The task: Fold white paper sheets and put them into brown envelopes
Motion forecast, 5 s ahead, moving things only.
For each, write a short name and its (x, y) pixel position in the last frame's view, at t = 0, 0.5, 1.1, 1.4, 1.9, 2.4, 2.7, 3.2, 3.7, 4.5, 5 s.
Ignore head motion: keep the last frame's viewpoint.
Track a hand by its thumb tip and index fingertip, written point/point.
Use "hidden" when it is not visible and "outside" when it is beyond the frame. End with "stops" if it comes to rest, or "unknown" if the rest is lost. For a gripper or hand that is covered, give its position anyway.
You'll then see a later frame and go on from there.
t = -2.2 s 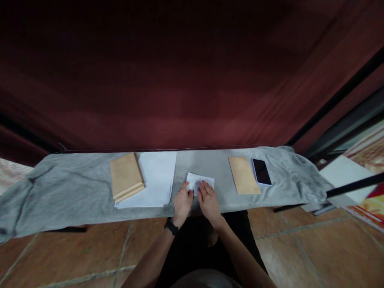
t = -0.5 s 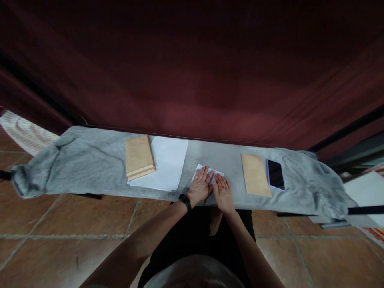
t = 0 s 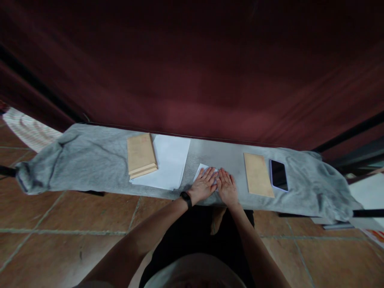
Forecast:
left hand: (216, 186)/(217, 174) (217, 198)/(223, 189) (217, 206)/(223, 194) (217, 206)/(223, 194) (213, 204)/(220, 193) (222, 189)/(225, 180) (223, 183)/(228, 173) (217, 180)/(219, 168) (220, 184)/(221, 171) (220, 199)/(227, 192) (219, 200)/(223, 193)
right hand: (219, 182)/(218, 172) (223, 179)/(219, 173) (222, 178)/(220, 171) (222, 174)/(219, 170) (226, 183)/(220, 181) (226, 193)/(220, 186) (225, 196)/(222, 185) (225, 186)/(223, 177) (226, 181)/(228, 171) (230, 180)/(229, 172) (220, 183)/(220, 174)

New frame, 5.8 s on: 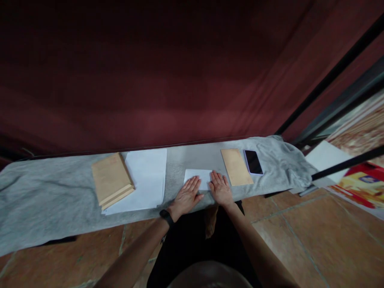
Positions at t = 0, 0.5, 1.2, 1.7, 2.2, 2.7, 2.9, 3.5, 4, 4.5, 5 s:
left hand: (203, 197)/(201, 182) (204, 186)/(201, 174) (203, 181)/(197, 170) (197, 182)/(196, 170) (200, 182)/(196, 170) (200, 181)/(196, 170) (200, 181)/(196, 170) (202, 173)/(203, 170) (200, 175)/(202, 172) (203, 186)/(206, 186) (201, 196)/(208, 190)
right hand: (211, 184)/(211, 174) (212, 184)/(212, 174) (212, 184)/(211, 174) (201, 184)/(200, 175) (208, 185)/(209, 175) (214, 197)/(210, 186) (215, 200)/(210, 189) (216, 199)/(211, 190) (216, 198)/(211, 190) (224, 188)/(221, 181) (213, 190)/(209, 182)

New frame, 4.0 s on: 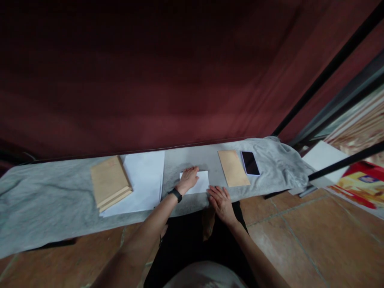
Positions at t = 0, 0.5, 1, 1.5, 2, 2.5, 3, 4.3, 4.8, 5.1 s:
left hand: (197, 176)/(199, 174) (199, 188)/(202, 187) (198, 198)/(205, 191) (203, 197)/(206, 189) (201, 194)/(203, 183) (199, 192)/(198, 179) (196, 191)/(194, 178) (206, 185)/(202, 174) (200, 185)/(196, 173) (196, 186)/(196, 173)
right hand: (212, 199)/(208, 191) (220, 189)/(217, 182) (209, 192)/(206, 184) (204, 188)/(201, 182) (202, 188)/(202, 180) (204, 189)/(208, 179) (207, 191)/(212, 180) (209, 191)/(213, 181) (209, 189)/(213, 180) (198, 188)/(202, 179)

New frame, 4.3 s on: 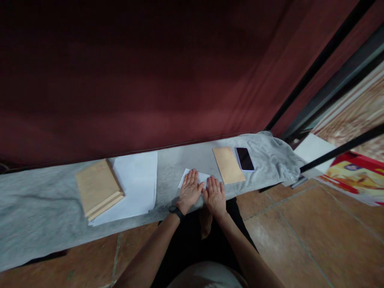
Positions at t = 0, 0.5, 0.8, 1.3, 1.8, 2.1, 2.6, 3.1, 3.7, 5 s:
folded white paper sheet: (194, 182) (195, 183) (196, 183) (195, 183) (196, 182) (195, 182) (187, 183) stops
left hand: (201, 184)/(197, 173) (195, 184)/(191, 173) (192, 186)/(191, 173) (186, 181)/(185, 173) (181, 180)/(183, 176) (181, 182)/(182, 183) (174, 185)/(174, 186) (186, 185)/(185, 178) (191, 186)/(188, 176) (192, 187)/(188, 175)
right hand: (205, 190)/(209, 179) (204, 188)/(209, 178) (193, 188)/(198, 178) (194, 192)/(199, 181) (195, 192)/(199, 181) (195, 191)/(197, 180) (189, 190)/(191, 180) (192, 192)/(192, 180) (195, 190)/(196, 179) (194, 184)/(193, 176)

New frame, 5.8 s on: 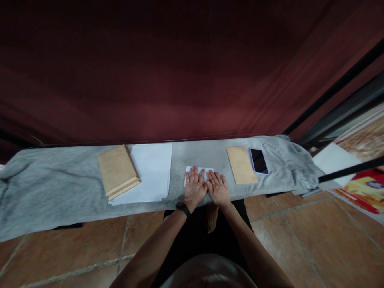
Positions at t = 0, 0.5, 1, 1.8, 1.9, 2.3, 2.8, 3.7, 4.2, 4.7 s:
left hand: (206, 184)/(203, 170) (207, 183)/(203, 171) (207, 183)/(204, 171) (208, 183)/(205, 171) (208, 183)/(205, 171) (205, 183)/(197, 171) (215, 184)/(214, 173) (207, 178)/(203, 167) (198, 177)/(190, 167) (197, 178)/(192, 167)
right hand: (208, 184)/(208, 174) (210, 193)/(209, 182) (212, 198)/(210, 186) (212, 200)/(212, 188) (213, 200)/(212, 188) (214, 200)/(213, 188) (213, 200)/(213, 188) (213, 200)/(213, 187) (213, 200)/(213, 188) (207, 182)/(207, 174)

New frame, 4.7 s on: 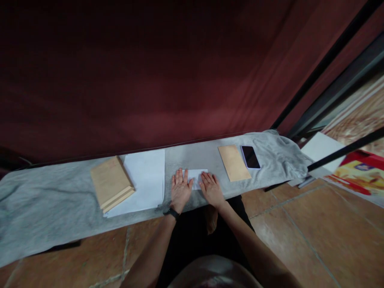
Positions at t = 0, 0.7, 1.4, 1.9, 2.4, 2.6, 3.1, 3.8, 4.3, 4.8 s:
left hand: (191, 181)/(186, 171) (192, 182)/(189, 172) (204, 198)/(204, 183) (203, 196)/(204, 183) (198, 190)/(192, 177) (195, 189)/(188, 177) (205, 185)/(204, 175) (204, 179)/(201, 169) (196, 179)/(191, 169) (185, 180)/(183, 171)
right hand: (201, 184)/(201, 175) (203, 180)/(205, 171) (206, 181)/(206, 172) (208, 182)/(207, 173) (209, 182)/(209, 173) stops

